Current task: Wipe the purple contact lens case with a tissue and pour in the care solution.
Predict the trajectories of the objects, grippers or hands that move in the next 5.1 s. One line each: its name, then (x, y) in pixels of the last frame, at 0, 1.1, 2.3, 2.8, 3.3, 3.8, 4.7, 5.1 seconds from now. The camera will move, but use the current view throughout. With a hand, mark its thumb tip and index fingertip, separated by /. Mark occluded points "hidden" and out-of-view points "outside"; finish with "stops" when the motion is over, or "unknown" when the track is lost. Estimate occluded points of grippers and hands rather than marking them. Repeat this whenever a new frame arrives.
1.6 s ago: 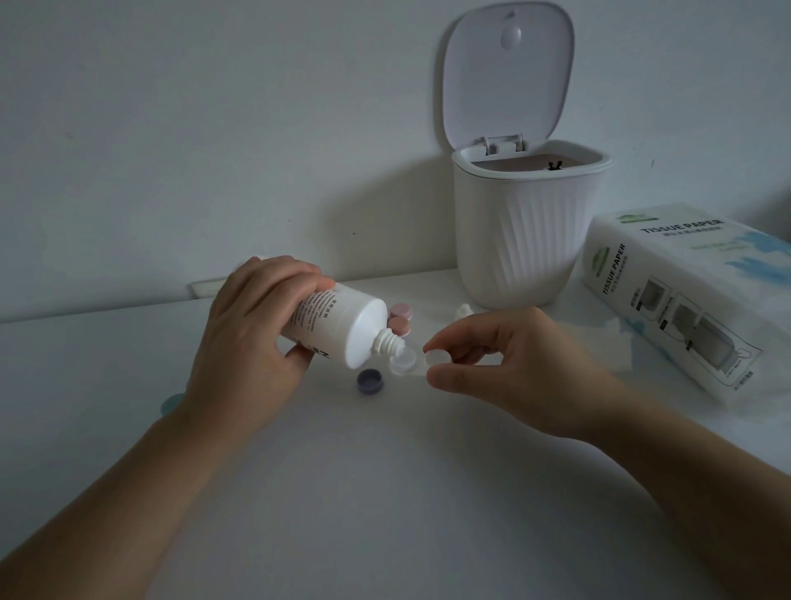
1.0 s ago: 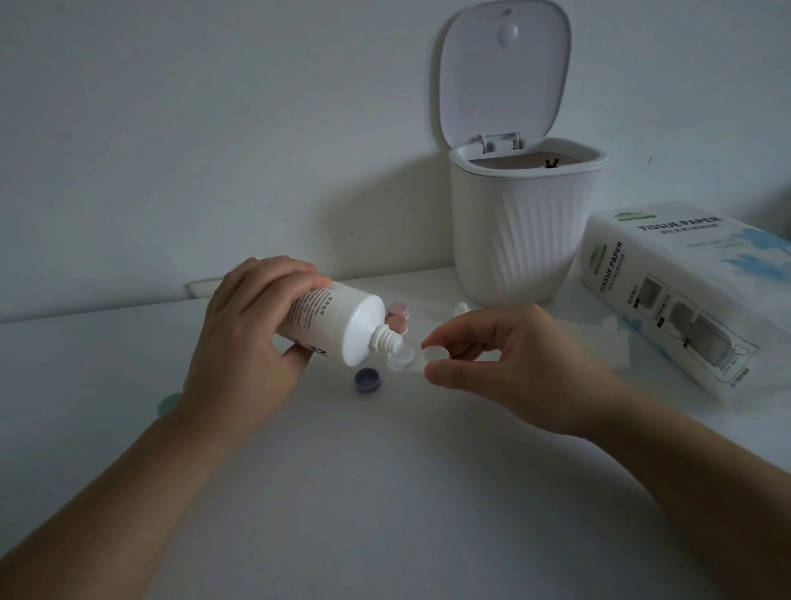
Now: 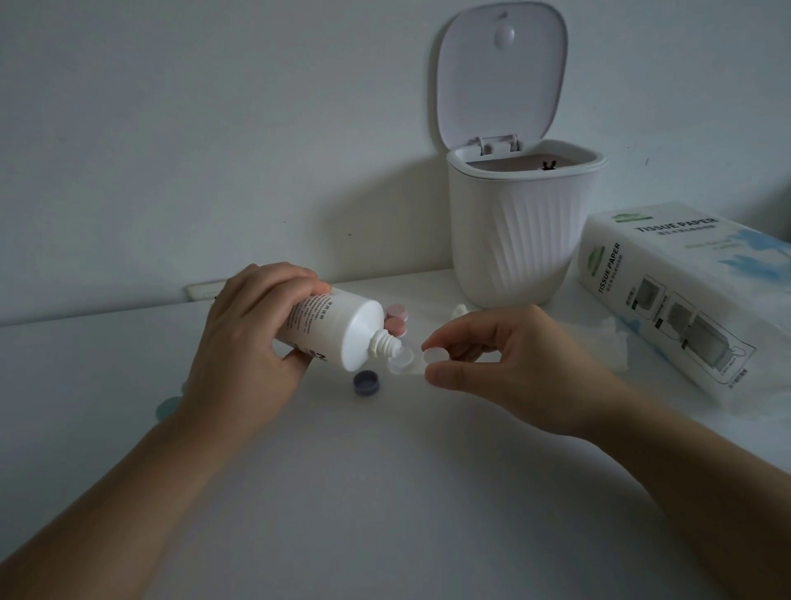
white Natouch solution bottle: (318, 322) (291, 305) (319, 320) (319, 319) (302, 303) (282, 299) (265, 289) (265, 289)
clear base of purple lens case: (418, 361) (422, 351) (418, 361) (418, 359) (421, 356) (423, 357) (414, 374) (401, 382)
left hand: (304, 347)/(318, 295) (309, 339)/(286, 273) (303, 347)/(316, 291) (303, 344)/(316, 287) (320, 343)/(298, 274) (311, 324)/(274, 273) (397, 415)/(392, 350) (391, 401)/(395, 377)

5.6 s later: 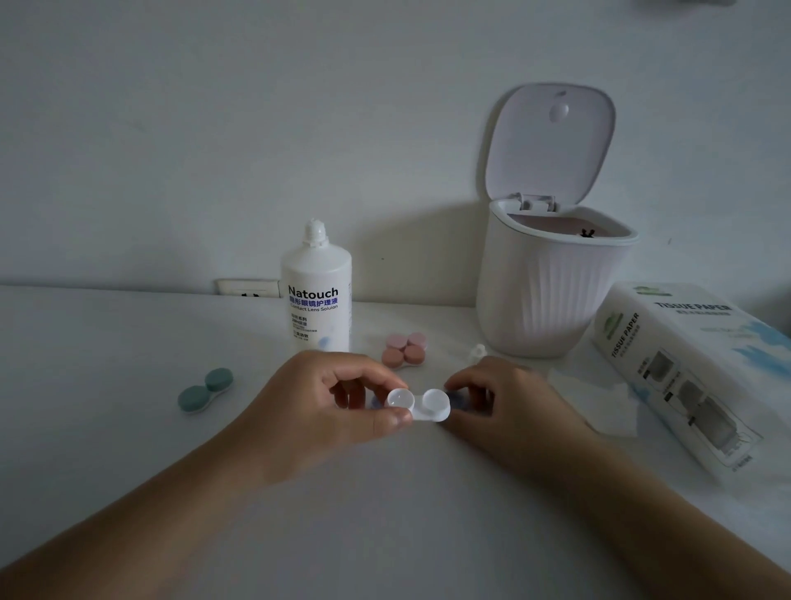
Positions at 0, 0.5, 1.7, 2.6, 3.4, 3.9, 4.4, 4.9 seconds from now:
clear base of purple lens case: (418, 405) (418, 409) (423, 410) (420, 407) (420, 404) (421, 408) (437, 399) (439, 400)
purple lens case cap: (460, 398) (470, 369) (439, 407) (436, 404) (437, 401) (439, 406) (454, 398) (456, 398)
purple lens case cap: (382, 405) (382, 405) (382, 405) (382, 405) (382, 405) (382, 405) (382, 405) (381, 382)
left hand: (408, 421)/(409, 395) (410, 425)/(408, 401) (415, 423)/(415, 402) (413, 420)/(412, 399) (411, 415)/(411, 394) (414, 420)/(412, 398) (397, 432)/(397, 397) (384, 383)/(406, 356)
right hand: (441, 412)/(445, 397) (470, 382)/(466, 359) (441, 427)/(426, 375) (440, 425)/(429, 384) (431, 436)/(445, 373) (433, 429)/(426, 398) (447, 414)/(442, 389) (450, 415)/(444, 393)

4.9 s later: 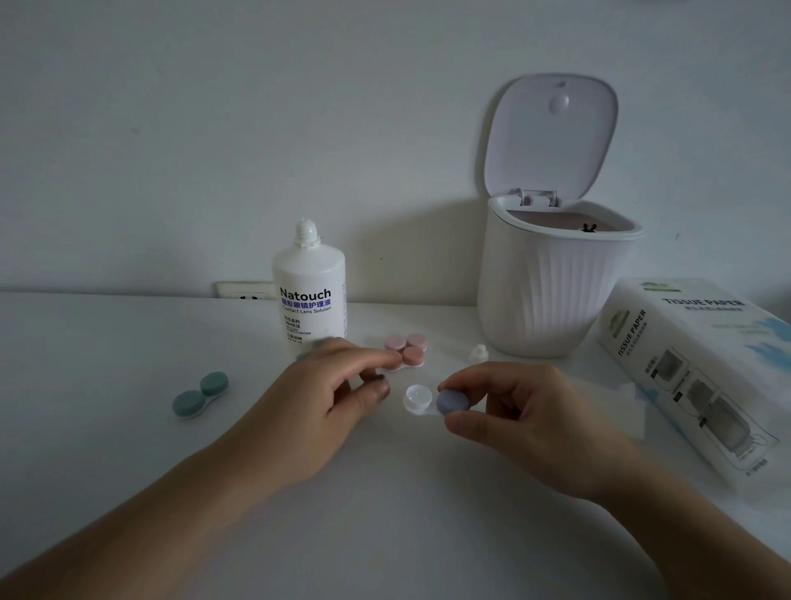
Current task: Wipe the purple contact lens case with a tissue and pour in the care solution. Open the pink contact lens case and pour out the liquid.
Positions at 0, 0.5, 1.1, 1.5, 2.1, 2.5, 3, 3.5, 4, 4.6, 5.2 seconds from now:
clear base of purple lens case: (435, 403) (427, 411) (430, 408) (427, 410) (427, 412) (426, 415) (421, 420) (420, 438) (410, 433) (238, 420) (231, 408)
purple lens case cap: (452, 401) (446, 410) (447, 405) (444, 407) (444, 407) (443, 411) (438, 418) (437, 433) (427, 425) (257, 406) (248, 396)
purple lens case cap: (377, 385) (404, 390) (415, 398) (412, 402) (411, 403) (409, 407) (404, 414) (402, 432) (393, 429) (218, 419) (216, 408)
left hand: (380, 386)/(402, 358) (421, 412)/(398, 381) (410, 414)/(417, 378) (419, 423)/(411, 392) (413, 424)/(430, 387) (416, 422)/(420, 399) (423, 444)/(411, 415) (415, 464)/(411, 433) (407, 449)/(404, 429) (237, 432)/(226, 423) (237, 417)/(207, 418)
right hand: (447, 419)/(440, 396) (440, 427)/(432, 398) (443, 421)/(436, 400) (442, 424)/(435, 404) (442, 424)/(432, 403) (440, 427)/(431, 405) (436, 440)/(423, 410) (438, 456)/(422, 424) (424, 447)/(414, 410) (419, 352)/(423, 340) (404, 358)/(413, 360)

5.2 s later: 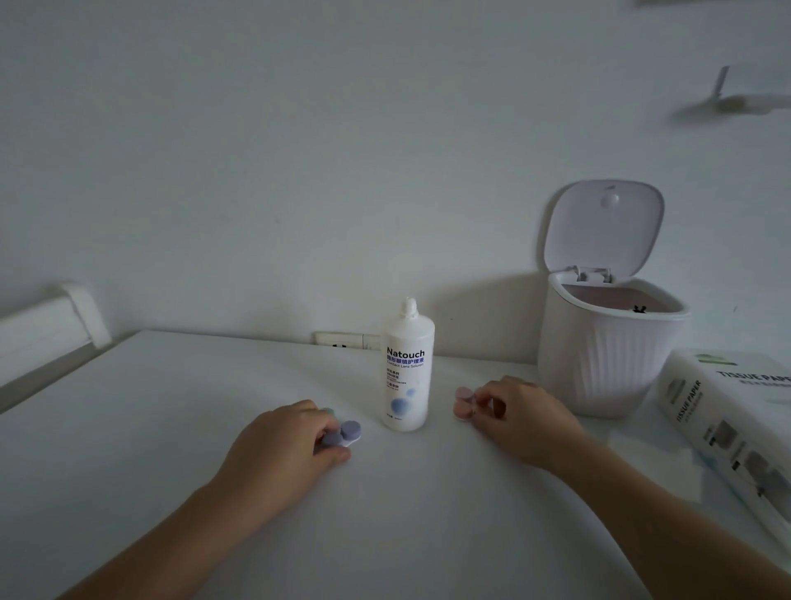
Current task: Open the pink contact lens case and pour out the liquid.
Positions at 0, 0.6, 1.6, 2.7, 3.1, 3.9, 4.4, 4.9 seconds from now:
clear base of pink lens case: (471, 413) (509, 479) (496, 498) stops
coral pink lens case cap: (481, 407) hidden (507, 490) (508, 490) (508, 491) (508, 489) (509, 488) (513, 477)
coral pink lens case cap: (462, 408) (497, 472) (483, 491) stops
left hand: (345, 446)/(323, 444) (503, 492)/(493, 438) (496, 511)/(489, 489) stops
right hand: (475, 408)/(481, 410) (513, 487)/(514, 468) (501, 503)/(513, 488) (501, 497)/(494, 486) (501, 495)/(500, 486) (504, 491)/(490, 479) (503, 495)/(489, 472) (511, 484)/(494, 467)

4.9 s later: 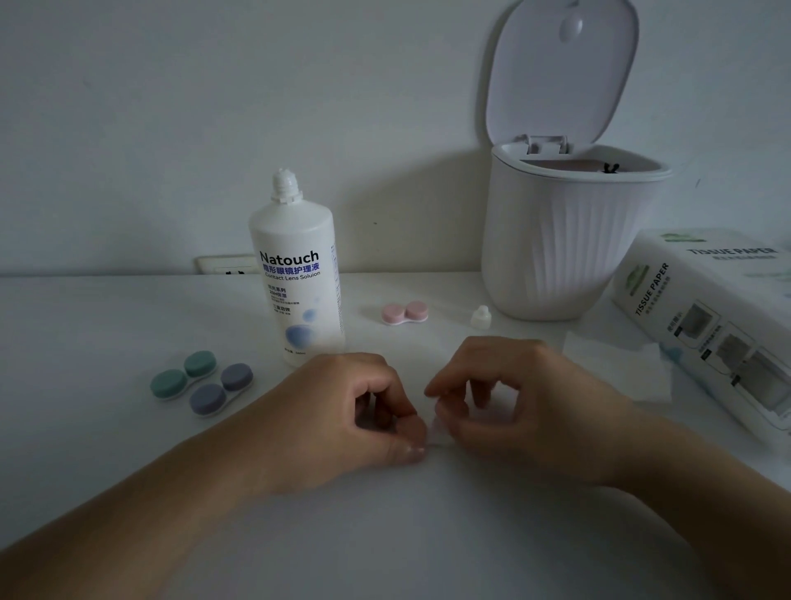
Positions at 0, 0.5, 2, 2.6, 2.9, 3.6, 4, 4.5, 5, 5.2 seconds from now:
coral pink lens case cap: (451, 408) (469, 367) stops
coral pink lens case cap: (412, 429) (410, 427) (411, 428) (414, 430) (413, 428) (412, 428) (413, 428) (411, 395) (391, 384) (391, 382)
left hand: (426, 453)/(417, 425) (426, 455)/(416, 431) (424, 445)/(423, 434) (442, 465)/(436, 400) (428, 450)/(433, 414) (424, 448)/(408, 422) (422, 442)/(421, 431) (421, 406)/(438, 381) (403, 390)/(395, 373) (402, 388)/(405, 372)
right hand: (449, 417)/(426, 399) (464, 373)/(460, 349) (440, 445)/(446, 424) (443, 446)/(443, 425) stops

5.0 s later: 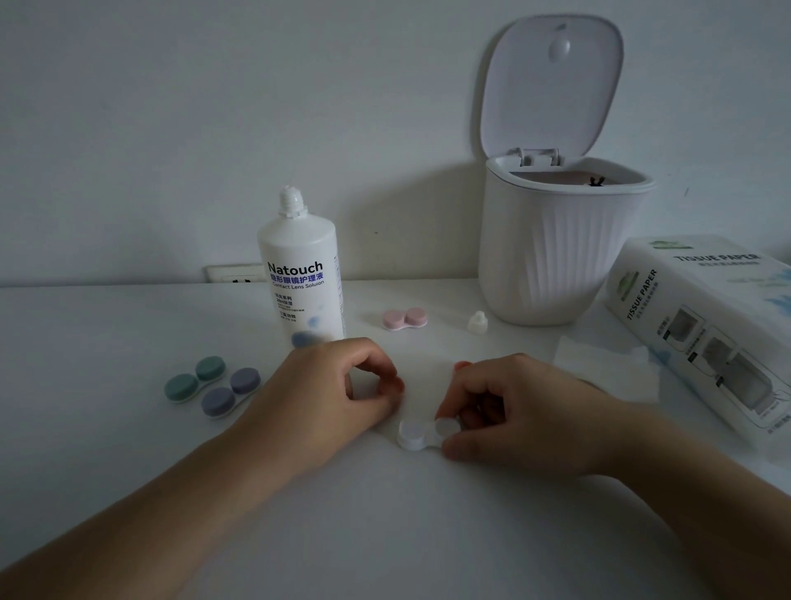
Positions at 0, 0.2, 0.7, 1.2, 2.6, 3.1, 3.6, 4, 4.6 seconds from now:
clear base of pink lens case: (429, 434) (429, 435) (431, 434) (428, 430) (459, 329) (534, 135) (546, 147) (561, 140) (572, 148)
white tissue sheet: (607, 370) (607, 370) (607, 370) hidden (606, 341) (607, 340) (605, 338) (609, 338) (614, 338)
left hand: (403, 392)/(395, 376) (402, 390)/(404, 375) (426, 461)/(418, 424) (421, 451)/(414, 423) (444, 343)/(439, 336) (516, 140)/(506, 144) (541, 140)/(554, 141) (548, 123)/(576, 129) (543, 123)/(582, 143)
right hand: (444, 447)/(444, 425) (444, 446)/(442, 424) (447, 447)/(440, 421) (486, 375)/(478, 354) (579, 352)/(605, 373) (576, 353)/(591, 366) (578, 353)/(594, 366) (576, 354)/(603, 364) (579, 352)/(608, 369)

